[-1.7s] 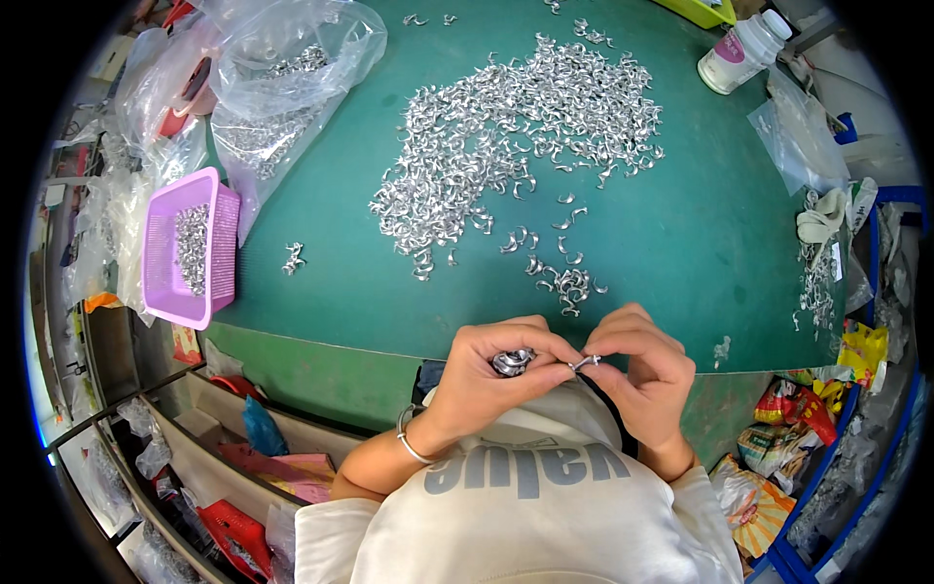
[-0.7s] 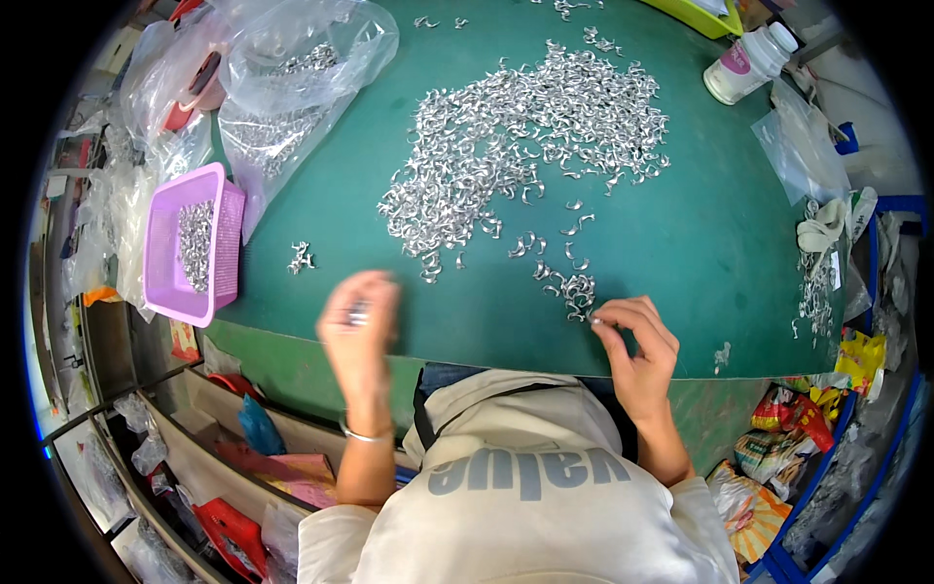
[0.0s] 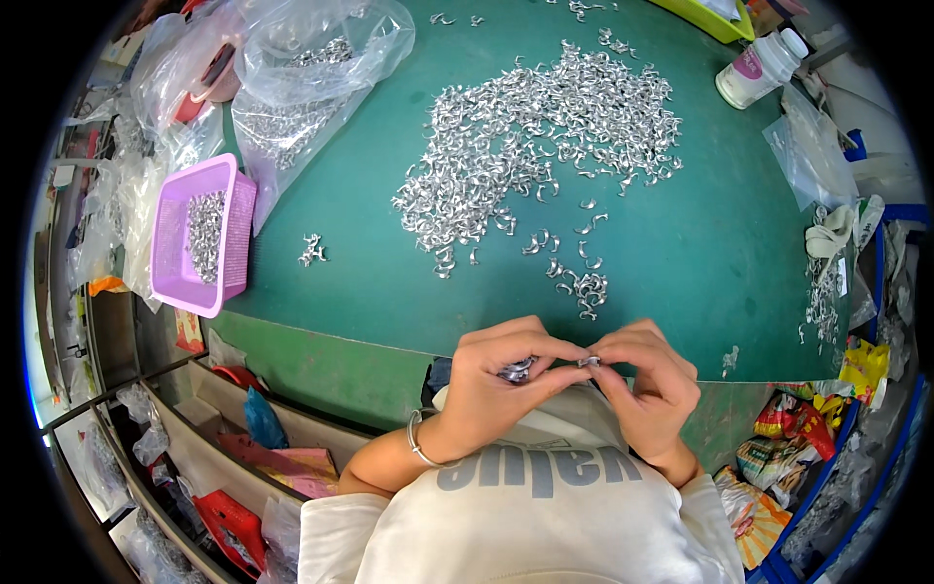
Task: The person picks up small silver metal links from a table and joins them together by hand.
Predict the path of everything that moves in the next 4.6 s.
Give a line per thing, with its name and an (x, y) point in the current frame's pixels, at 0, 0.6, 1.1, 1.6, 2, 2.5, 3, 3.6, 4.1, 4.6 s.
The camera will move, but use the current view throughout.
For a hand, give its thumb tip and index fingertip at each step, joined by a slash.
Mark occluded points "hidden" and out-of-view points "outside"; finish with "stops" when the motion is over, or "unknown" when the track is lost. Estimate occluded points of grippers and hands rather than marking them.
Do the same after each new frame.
handful of silver metal links: (515, 371) (308, 289) (515, 350) (524, 358) (522, 364) (528, 337) (544, 350) (534, 353) (539, 328) (538, 333)
small silver metal link: (587, 361) (321, 254) (329, 257) (329, 257) (329, 257) (329, 257) (329, 257) hidden hidden hidden
small silver metal link: hidden hidden (597, 335) (581, 350) (565, 343) hidden hidden hidden hidden hidden
small silver metal link: hidden (586, 314) (586, 314) (586, 314) (586, 314) (588, 325) (592, 354) hidden hidden hidden
small silver metal link: hidden hidden hidden hidden hidden hidden hidden (585, 306) (583, 322) (587, 333)
left hand: (580, 375)/(578, 354) (326, 263)/(320, 257) (560, 352)/(560, 323) (578, 359)/(573, 345) (553, 332)/(551, 344) (561, 342)/(566, 330) (580, 357)/(579, 354) (547, 318)/(556, 341) (579, 331)/(579, 318) (576, 330)/(573, 342)
right hand: (591, 366)/(601, 350) (610, 311)/(616, 294) (602, 334)/(605, 319) (587, 358)/(588, 345) (601, 340)/(606, 327) (595, 335)/(600, 329) (598, 354)/(598, 353) (590, 319)/(594, 313) (593, 332)/(598, 321) (593, 338)/(591, 325)

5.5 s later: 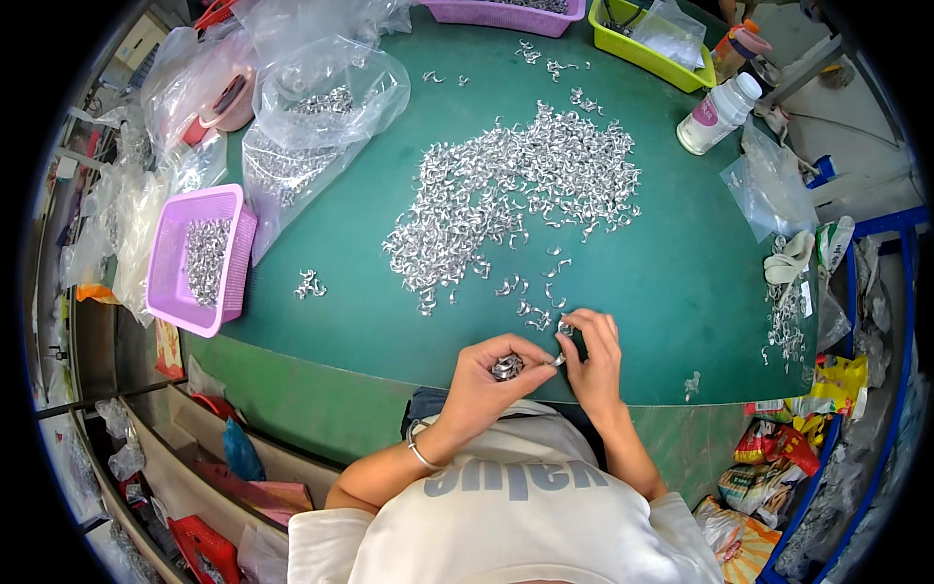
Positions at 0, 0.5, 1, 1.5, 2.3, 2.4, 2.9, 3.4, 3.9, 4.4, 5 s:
handful of silver metal links: (506, 366) (515, 380) (520, 362) (546, 313) (541, 267) (543, 270) (545, 274) (547, 274) (551, 273) (551, 279) hidden
small silver metal link: hidden (556, 322) (560, 325) (594, 294) (584, 267) (586, 269) (586, 274) (588, 271) (592, 268) hidden hidden
left hand: (549, 366)/(546, 365) (537, 353)/(535, 368) (532, 341)/(542, 345) (558, 276)/(564, 301) (579, 268)/(578, 263) (579, 270)/(578, 264) (578, 272)/(579, 271) (580, 275)/(581, 270) (585, 273)/(586, 267) (561, 254)/(558, 269) (540, 223)/(553, 235)
right hand: (563, 336)/(569, 320) (562, 334)/(561, 319) (566, 331)/(570, 319) (600, 292)/(591, 287) (589, 273)/(586, 261) (589, 275)/(588, 262) (594, 278)/(590, 269) (594, 280)/(593, 272) (592, 276)/(595, 265) (604, 223)/(618, 189) (573, 251)/(572, 229)

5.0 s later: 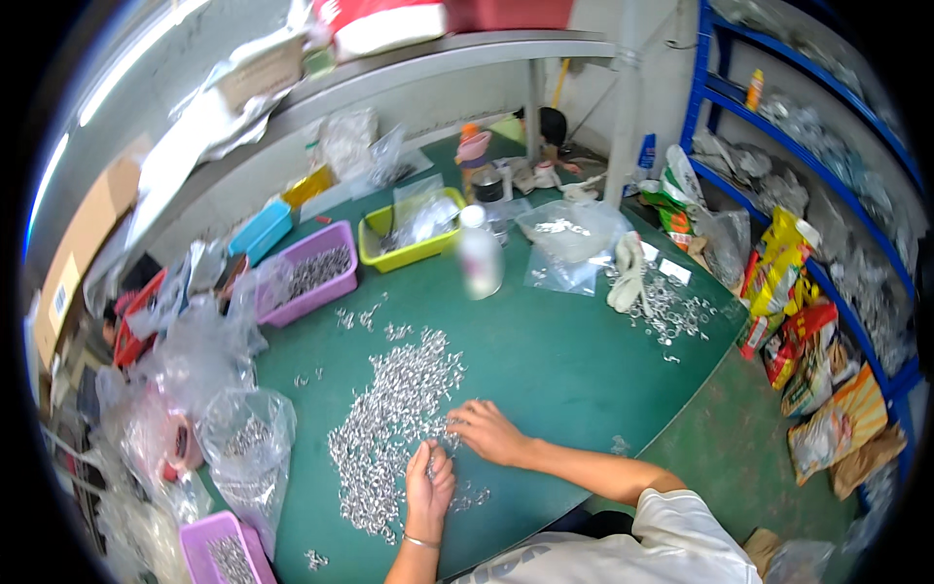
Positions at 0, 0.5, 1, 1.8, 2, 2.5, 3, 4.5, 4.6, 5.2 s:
handful of silver metal links: hidden hidden hidden hidden hidden (470, 510) (462, 517) hidden (451, 535) (462, 533)
small silver metal link: hidden hidden hidden hidden hidden (488, 485) (475, 497) (321, 574) stops
small silver metal link: hidden hidden hidden hidden hidden hidden hidden (496, 462) (497, 485) (497, 510)
left hand: (421, 444)/(434, 446) (421, 474)/(432, 482) (466, 521)/(445, 492) (429, 504)/(434, 515) (455, 498)/(459, 496) (497, 490)/(488, 475) (487, 498)/(484, 488) (389, 534)/(400, 531) (469, 517)/(465, 504) (494, 519)/(489, 511)
right hand: (464, 440)/(450, 427) (464, 455)/(455, 444) (462, 454)/(451, 443) (470, 480)/(457, 473) (476, 463)/(470, 459) (505, 482)/(498, 479) (499, 501)/(495, 488) (502, 468)/(499, 462) (499, 484)/(493, 476) (507, 514)/(496, 503)

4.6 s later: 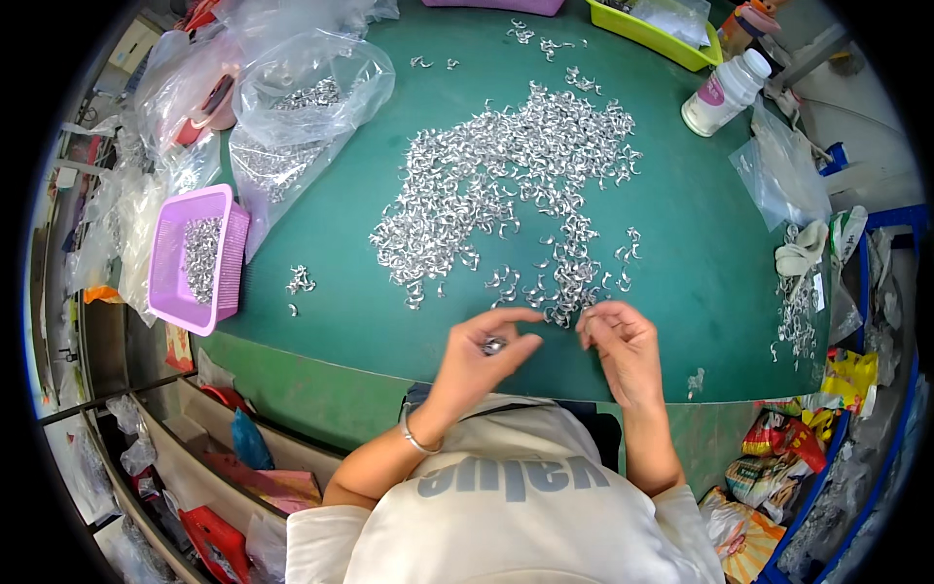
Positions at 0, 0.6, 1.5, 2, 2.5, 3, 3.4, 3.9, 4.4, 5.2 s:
handful of silver metal links: (493, 346) (517, 356) (526, 362) (528, 368) (538, 333) (539, 337) (539, 355) (539, 362) (318, 313) (529, 351)
small silver metal link: (587, 324) (578, 358) (569, 382) hidden hidden hidden hidden hidden hidden hidden
small silver metal link: hidden hidden hidden (616, 304) (616, 318) (626, 338) (634, 358) (640, 360) (344, 285) (330, 293)
small silver metal link: hidden hidden hidden hidden hidden hidden hidden hidden (634, 252) (587, 351)
left hand: (532, 339)/(538, 319) (566, 366)/(567, 352) (563, 364)/(560, 372) (548, 332)/(560, 349) (573, 333)/(575, 328) (582, 340)/(583, 330) (588, 359)/(592, 346) (588, 362)/(593, 350) (336, 288)/(335, 289) (578, 360)/(580, 348)
right hand: (589, 324)/(589, 310) (583, 371)/(584, 350) (573, 385)/(570, 380) (611, 316)/(618, 311) (604, 332)/(607, 324) (599, 346)/(608, 335) (603, 360)/(614, 347) (606, 362)/(616, 348) (641, 270)/(645, 259) (600, 358)/(606, 343)

